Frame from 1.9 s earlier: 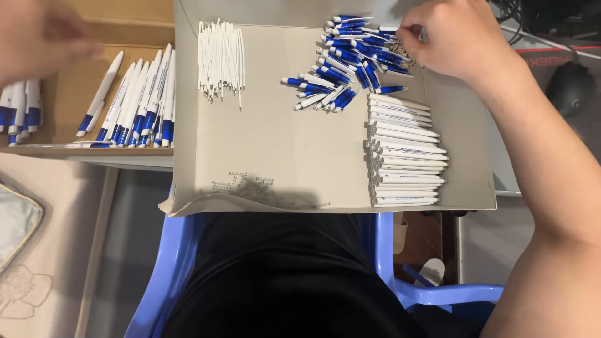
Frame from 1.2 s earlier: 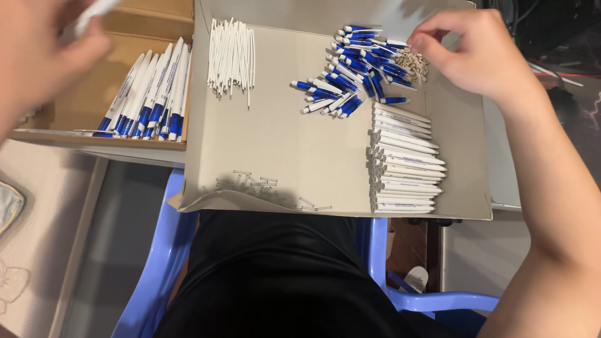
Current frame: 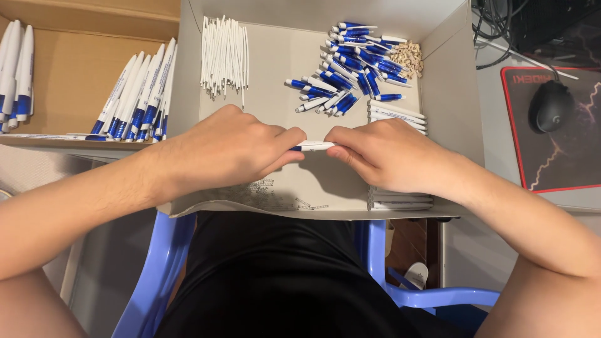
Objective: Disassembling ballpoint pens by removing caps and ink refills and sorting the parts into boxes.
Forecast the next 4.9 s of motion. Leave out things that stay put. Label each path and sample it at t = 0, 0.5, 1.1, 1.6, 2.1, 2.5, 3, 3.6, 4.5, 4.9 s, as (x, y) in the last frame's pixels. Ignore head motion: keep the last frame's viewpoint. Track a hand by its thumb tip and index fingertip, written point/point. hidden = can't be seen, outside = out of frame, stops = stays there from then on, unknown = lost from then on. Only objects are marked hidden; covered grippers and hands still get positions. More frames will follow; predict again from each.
white pen barrel: (324, 146) (326, 148) (324, 151) (324, 152) (325, 143) (325, 142) (323, 149) (323, 152) (325, 171) (325, 169)
left hand: (295, 156)/(288, 150) (297, 160)/(283, 147) (296, 154)/(276, 151) (298, 157)/(272, 161) (303, 160)/(278, 156) (297, 151)/(289, 145) (304, 166)/(279, 160) (298, 163)/(276, 160) (297, 178)/(270, 177) (300, 174)/(270, 175)
right hand: (336, 146)/(340, 157) (339, 146)/(346, 162) (336, 154)/(344, 166) (336, 155)/(352, 163) (334, 143)/(344, 152) (335, 142)/(346, 154) (333, 148)/(348, 160) (334, 154)/(348, 163) (331, 174)/(349, 177) (329, 175)/(343, 176)

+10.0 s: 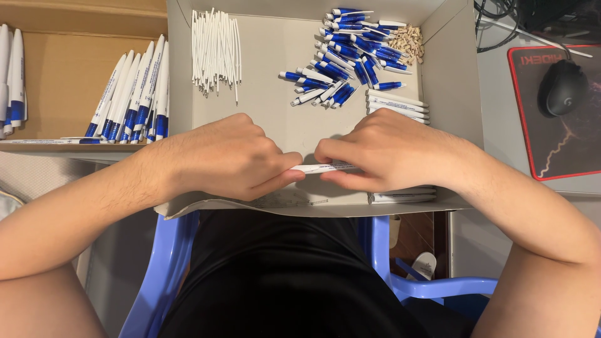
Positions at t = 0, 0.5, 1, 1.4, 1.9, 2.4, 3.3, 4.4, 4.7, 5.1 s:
white pen barrel: (323, 168) (323, 167) (327, 154) (328, 150) (328, 151) (327, 149) (328, 147) (330, 126) (334, 115) (336, 110)
blue pen cap with white clip: hidden hidden (293, 156) (294, 153) (293, 154) (295, 149) (295, 147) (291, 136) (292, 126) (286, 116)
left hand: (293, 172)/(267, 177) (295, 171)/(268, 178) (305, 178)/(290, 153) (299, 162)/(276, 152) (301, 161)/(273, 159) (301, 161)/(284, 143) (298, 152)/(281, 149) (287, 138)/(273, 139) (277, 132)/(296, 122) (271, 123)/(282, 118)
right hand: (326, 177)/(329, 169) (326, 176)/(332, 170) (328, 162)/(339, 154) (331, 155)/(348, 152) (328, 157)/(345, 149) (330, 157)/(348, 148) (329, 153)/(346, 148) (333, 131)/(335, 129) (339, 120)/(336, 115) (344, 116)/(338, 109)

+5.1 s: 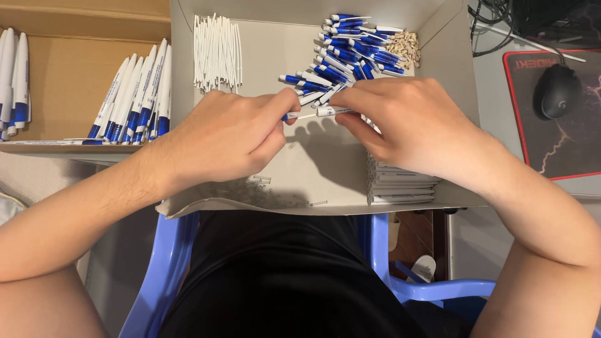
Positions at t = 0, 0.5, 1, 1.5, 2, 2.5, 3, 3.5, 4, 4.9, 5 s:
white pen barrel: (336, 110) (333, 113) (342, 113) (390, 105) (429, 123) (416, 148) (403, 151) hidden hidden hidden hidden
blue pen cap with white clip: (287, 116) (285, 118) (274, 113) (267, 109) (265, 107) (264, 109) (266, 109) (273, 112) (293, 109) (244, 48) (235, 39)
thin white ink refill: (306, 115) (305, 115) (299, 111) (319, 107) (321, 108) (320, 110) (322, 111) (327, 116) (325, 108) (252, 73) (236, 64)
small metal spring: hidden hidden hidden (348, 107) (350, 110) (348, 112) (350, 113) (358, 120) (342, 113) hidden hidden
left hand: (272, 122)/(283, 118) (292, 118)/(282, 121) (279, 110)/(270, 121) (269, 108)/(265, 116) (271, 107)/(269, 110) (271, 109)/(270, 111) (271, 109)/(270, 111) (283, 114)/(281, 113) (300, 113)/(295, 103) (248, 57)/(243, 61) (250, 58)/(243, 60)
right hand: (344, 116)/(338, 109) (338, 120)/(333, 114) (329, 122)/(322, 118) (377, 114)/(375, 114) (422, 130)/(411, 123) (410, 154)/(404, 150) (404, 169)/(413, 165) (368, 121)/(372, 125) (347, 120)/(358, 118) (341, 139)/(347, 141) (339, 140)/(349, 143)

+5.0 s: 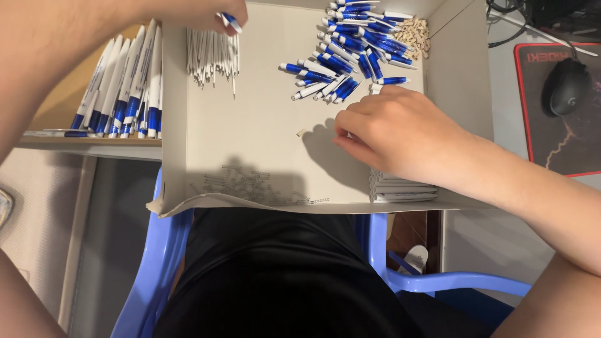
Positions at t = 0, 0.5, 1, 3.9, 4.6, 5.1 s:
blue pen cap with white clip: (230, 21) (246, 23) (343, 45) hidden hidden hidden
left hand: (246, 43)/(238, 45) (269, 50)/(246, 44) (367, 76)/(321, 66) unknown
right hand: (341, 137)/(352, 139) (311, 165)/(314, 165) (264, 167)/(270, 167) unknown

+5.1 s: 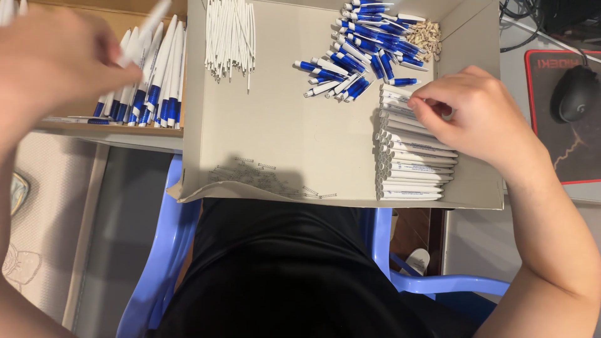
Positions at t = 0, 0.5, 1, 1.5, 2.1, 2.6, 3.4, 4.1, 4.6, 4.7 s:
white and blue ballpoint pen: (143, 36) (353, 110) (346, 137) (345, 129) (344, 136) (344, 140) (353, 135) (352, 142) stops
left hand: (136, 71)/(113, 70) (321, 111)/(315, 106) (319, 142)/(312, 138) (320, 141)/(320, 129) (323, 140)/(298, 133) (317, 149)/(280, 146) (319, 140)/(290, 141) (319, 144)/(298, 145) stops
right hand: (416, 101)/(422, 116) (384, 148)/(383, 68) (369, 144)/(361, 141) (371, 137)/(362, 128) (368, 142)/(383, 146) (363, 141)/(381, 148) (367, 141)/(373, 134) (366, 150)/(372, 137) (368, 148)/(366, 144) (367, 150)/(369, 142)

